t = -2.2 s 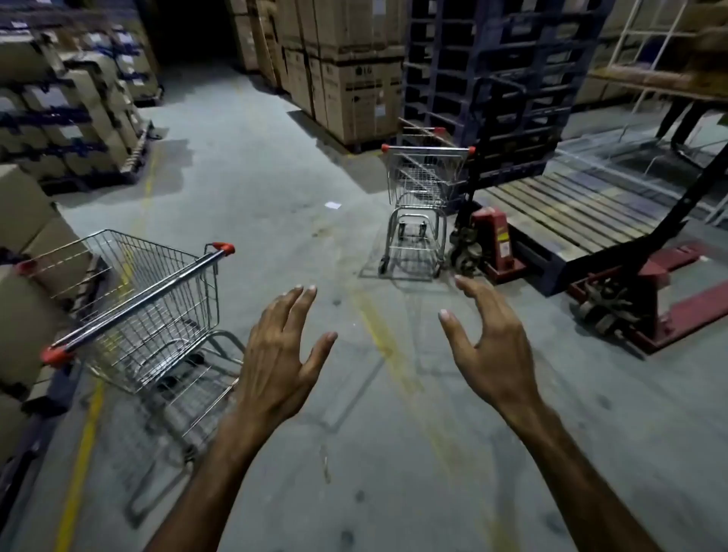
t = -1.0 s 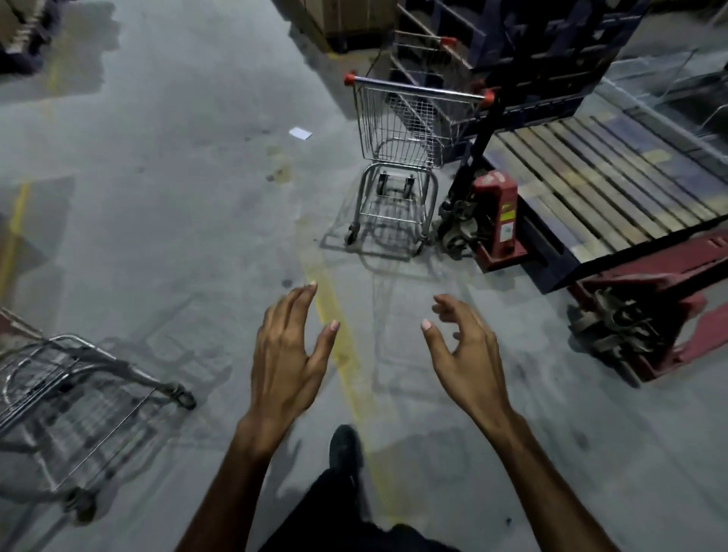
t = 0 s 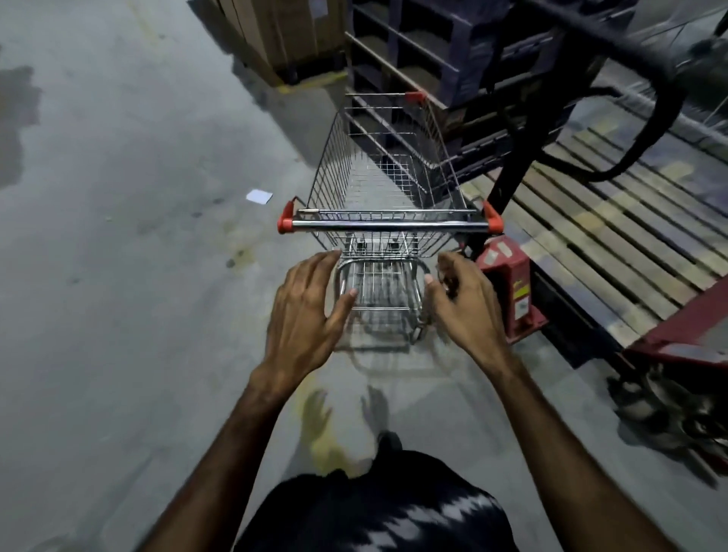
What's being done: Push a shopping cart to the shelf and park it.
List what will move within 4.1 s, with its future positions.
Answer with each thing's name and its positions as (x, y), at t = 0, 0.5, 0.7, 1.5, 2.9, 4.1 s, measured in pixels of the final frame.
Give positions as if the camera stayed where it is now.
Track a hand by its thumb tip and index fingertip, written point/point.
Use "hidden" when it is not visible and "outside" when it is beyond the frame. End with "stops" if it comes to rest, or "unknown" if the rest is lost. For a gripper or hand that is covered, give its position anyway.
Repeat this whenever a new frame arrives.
wire shopping cart with chrome handle: (384, 199) (395, 202) (397, 205) (361, 227) (364, 481) outside
left hand: (351, 286)/(335, 252) (357, 230)/(349, 225) (335, 227)/(319, 232) (201, 256)/(182, 246) (95, 356)/(158, 318) outside
right hand: (429, 277)/(439, 255) (414, 232)/(434, 224) (407, 234)/(424, 231) (227, 275)/(284, 299) (33, 422)/(12, 483) outside

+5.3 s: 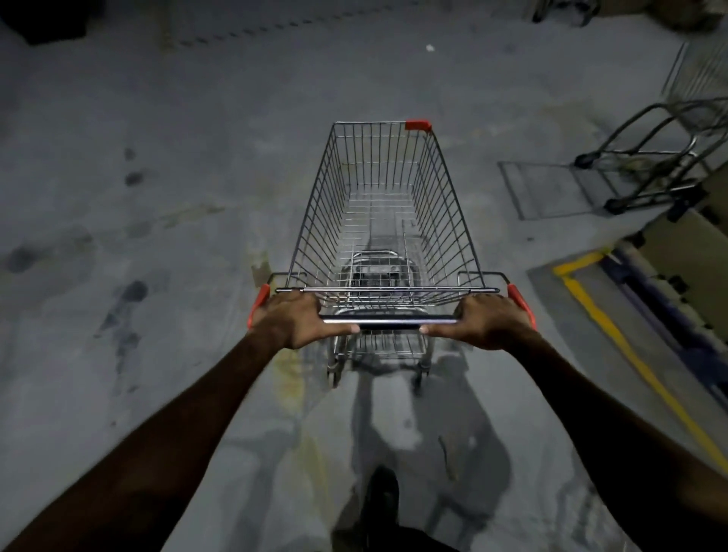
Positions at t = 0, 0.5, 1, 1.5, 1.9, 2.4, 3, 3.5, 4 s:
wire shopping cart with chrome handle: (381, 233) (386, 123) (397, 49) (418, 0) outside outside outside outside outside
left hand: (365, 325)/(318, 325) (381, 184)/(345, 195) (396, 93)/(363, 112) (411, 35)/(382, 59) (418, 3)/(390, 23) outside outside outside outside
right hand: (420, 323)/(473, 337) (421, 187)/(459, 204) (430, 100)/(457, 121) (439, 38)/(461, 61) (443, 3)/(464, 23) outside outside outside outside

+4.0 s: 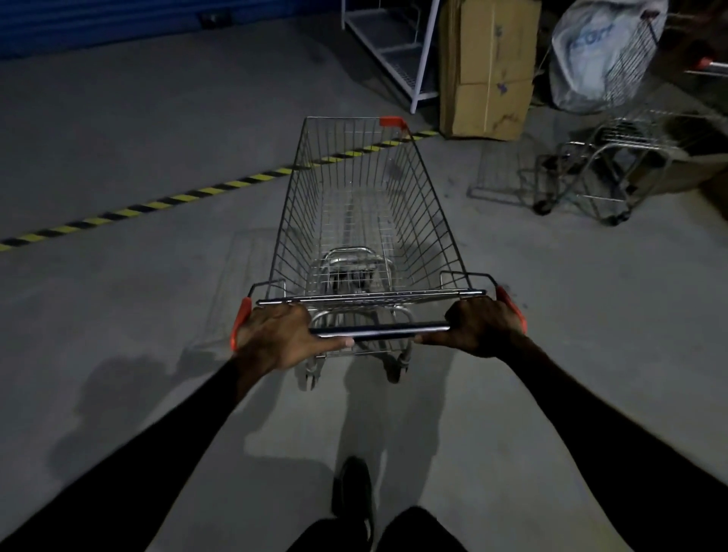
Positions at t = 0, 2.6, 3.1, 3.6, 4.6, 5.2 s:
wire shopping cart with chrome handle: (358, 231) (375, 2) outside outside (426, 41) (426, 41)
left hand: (355, 339)/(303, 342) outside unknown
right hand: (415, 332)/(458, 338) outside outside outside outside (544, 23)/(550, 30)

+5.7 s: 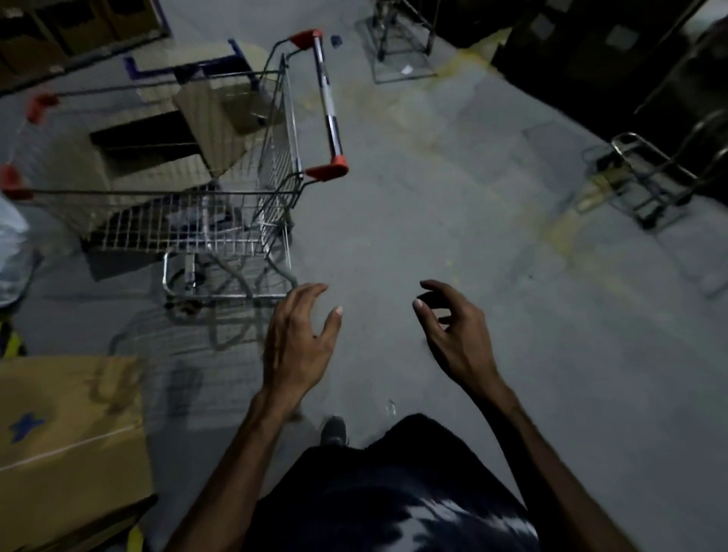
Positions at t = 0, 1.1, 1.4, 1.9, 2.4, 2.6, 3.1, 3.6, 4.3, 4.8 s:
wire shopping cart with white handle label and two red front corners: (199, 171) (199, 171) (199, 171) (199, 174) (251, 195) (279, 203) (365, 235) (407, 261) (441, 324) (465, 478)
left hand: (335, 308)/(325, 289) (372, 117)/(357, 110) (350, 99)/(329, 105) (343, 85)/(327, 135) (390, 128)/(397, 176) (425, 123)/(437, 170) (477, 101)/(472, 144) (493, 119)/(499, 168) (493, 185)/(520, 212) (525, 310)/(553, 337)
right hand: (420, 301)/(422, 285) (398, 86)/(390, 82) (359, 67)/(348, 64) (327, 64)/(326, 73) (394, 79)/(373, 90) (417, 85)/(384, 98) (441, 82)/(411, 79) (451, 106)/(410, 113) (444, 175)/(396, 177) (467, 293)/(407, 281)

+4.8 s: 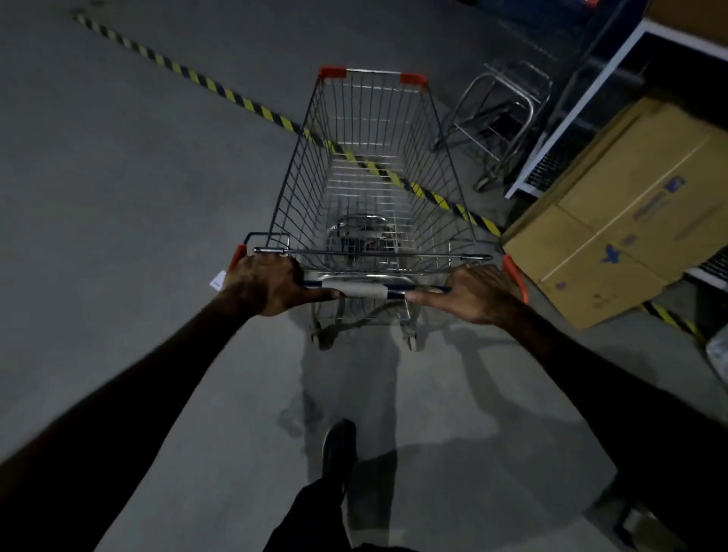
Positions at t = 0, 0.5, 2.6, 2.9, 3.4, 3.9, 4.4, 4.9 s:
wire shopping cart with white handle label and two red front corners: (370, 188) (374, 110) outside outside outside outside stops
left hand: (341, 289)/(288, 297) (335, 158)/(294, 174) outside outside outside outside outside (424, 14)/(439, 30)
right hand: (407, 294)/(463, 308) (389, 165)/(435, 191) outside outside outside outside outside (417, 27)/(430, 48)

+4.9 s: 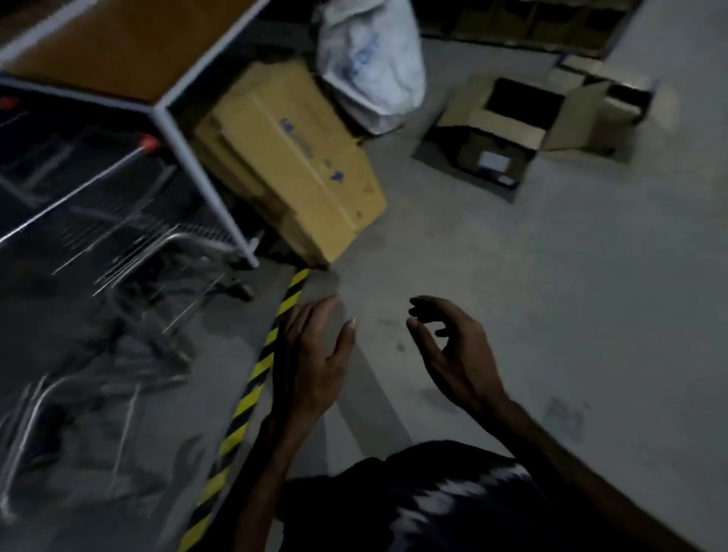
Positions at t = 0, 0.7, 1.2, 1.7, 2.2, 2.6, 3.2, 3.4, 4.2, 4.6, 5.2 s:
left hand: (350, 317)/(339, 299) (714, 248)/(699, 239) outside outside outside outside outside outside outside outside outside
right hand: (416, 313)/(415, 297) outside outside outside outside outside outside outside outside outside outside

